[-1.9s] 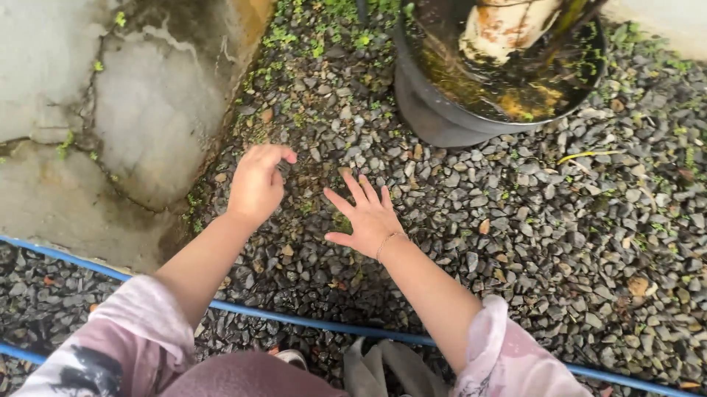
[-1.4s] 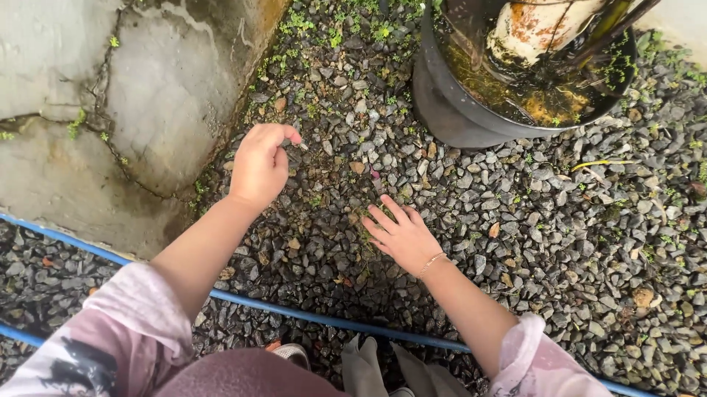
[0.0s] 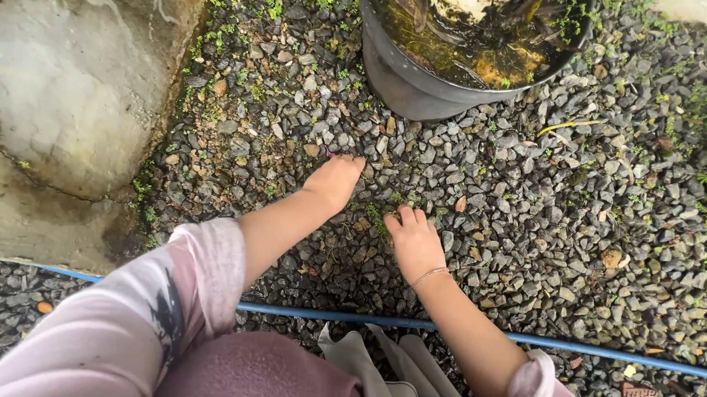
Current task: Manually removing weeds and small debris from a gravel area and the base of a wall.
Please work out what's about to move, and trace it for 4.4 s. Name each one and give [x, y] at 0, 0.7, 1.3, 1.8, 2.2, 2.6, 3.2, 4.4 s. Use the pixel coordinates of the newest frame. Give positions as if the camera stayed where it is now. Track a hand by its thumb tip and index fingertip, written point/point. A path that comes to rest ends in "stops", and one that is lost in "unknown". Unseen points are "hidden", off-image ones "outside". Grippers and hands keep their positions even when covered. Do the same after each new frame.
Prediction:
clump of fine green weeds: [383, 215] [438, 210] [452, 208] [449, 208] [445, 206] [427, 194] [424, 203] [416, 211]
tiny green weed sprig: hidden [373, 213] [370, 210] [368, 208] [366, 206] [342, 226] [352, 225] hidden
left hand: [341, 184]/[357, 170] [348, 212]/[358, 207] [368, 207]/[377, 207] [359, 218]/[368, 216] [357, 203]/[359, 200] [338, 221]/[337, 221] [343, 222]/[348, 219] [338, 216]/[345, 209]
right hand: [399, 243]/[390, 221] [429, 207]/[433, 196] [447, 199]/[453, 192] [442, 201]/[450, 194] [436, 196]/[443, 189] [417, 189]/[422, 181] [414, 199]/[419, 191] [405, 203]/[411, 195]

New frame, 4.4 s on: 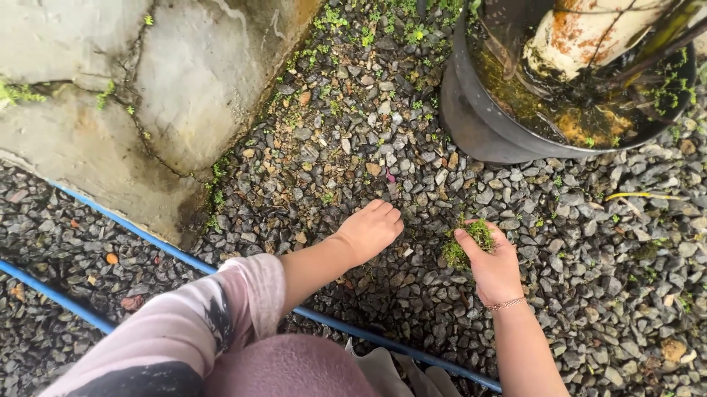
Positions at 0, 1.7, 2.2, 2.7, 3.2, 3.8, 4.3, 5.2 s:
right hand: [458, 230]/[465, 224] outside unknown

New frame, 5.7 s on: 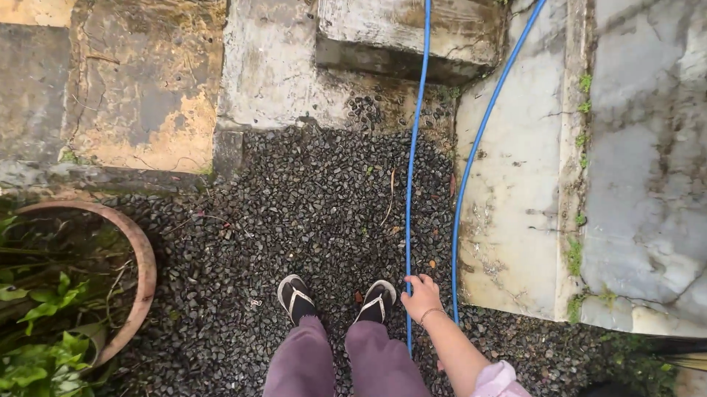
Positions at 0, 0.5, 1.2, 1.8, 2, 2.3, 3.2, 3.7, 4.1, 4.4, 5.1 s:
small bright green seedling: hidden [368, 172] [368, 172] [368, 172] [368, 172] [368, 172] [381, 177] [389, 179] [372, 177] [368, 177] [380, 176]
right hand: [402, 291]/[406, 279] [372, 240]/[371, 233] [367, 233]/[368, 233] [374, 234]/[370, 229] [384, 221]/[382, 221] [386, 191]/[383, 188] [372, 177]/[372, 176] [386, 178]/[387, 178] [375, 179]/[375, 174] [374, 179]/[374, 178] [383, 179]/[385, 177]

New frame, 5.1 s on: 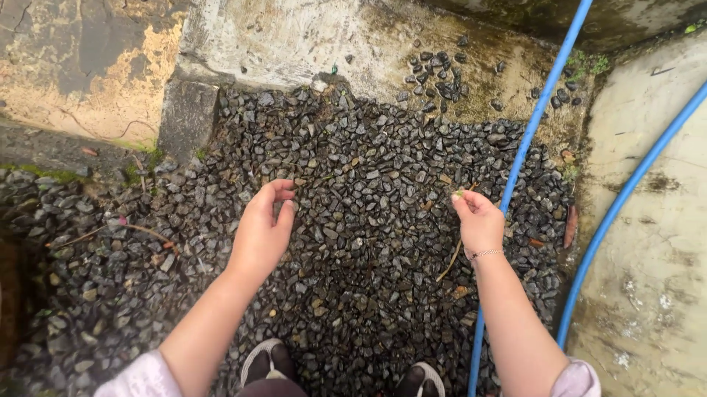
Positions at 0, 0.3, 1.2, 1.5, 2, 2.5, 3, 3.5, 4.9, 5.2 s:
small bright green seedling: [458, 194] [508, 323] hidden hidden hidden hidden hidden hidden hidden hidden
left hand: [289, 207]/[291, 187] [244, 326]/[244, 284] unknown
right hand: [456, 198]/[458, 195] [492, 306]/[493, 303] unknown

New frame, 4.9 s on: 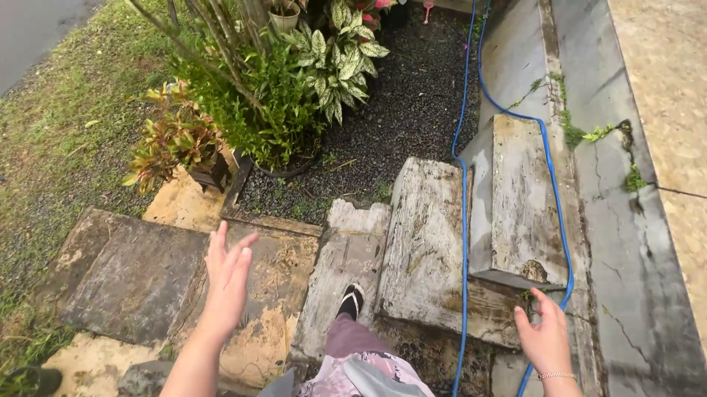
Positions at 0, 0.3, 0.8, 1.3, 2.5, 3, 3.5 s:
left hand: [248, 253]/[261, 241] [287, 167]/[291, 180] [318, 78]/[287, 60] outside outside outside outside
right hand: [519, 310]/[531, 291] [515, 204]/[528, 188] [489, 94]/[509, 79] [487, 75]/[506, 73] [506, 28]/[518, 29] outside outside

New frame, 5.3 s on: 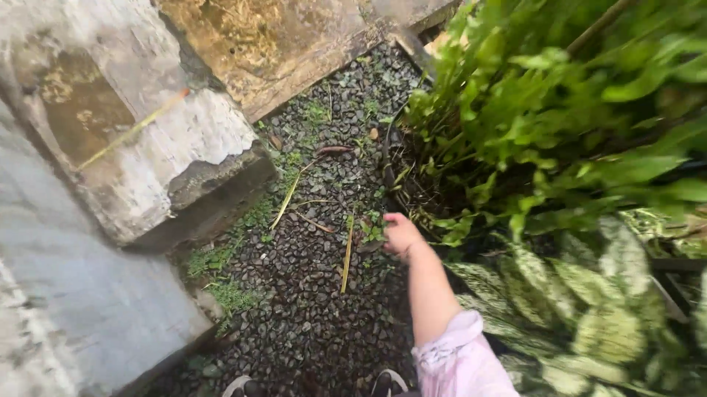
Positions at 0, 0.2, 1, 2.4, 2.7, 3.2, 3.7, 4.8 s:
dead brown leaf: [370, 247] [370, 247] [369, 232] [387, 264] [387, 264] [373, 268] [358, 282] [285, 213]
long narrow yellow leaf: [347, 259] [347, 259] [347, 259] [347, 259] [347, 259] [347, 259] [347, 278] [282, 195]
right hand: [385, 234]/[385, 218] [371, 198]/[370, 195] [383, 239]/[384, 235] [374, 246]/[362, 226] [379, 241]/[370, 230] [384, 270]/[379, 257] [357, 272]/[354, 274] [293, 220]/[290, 202]

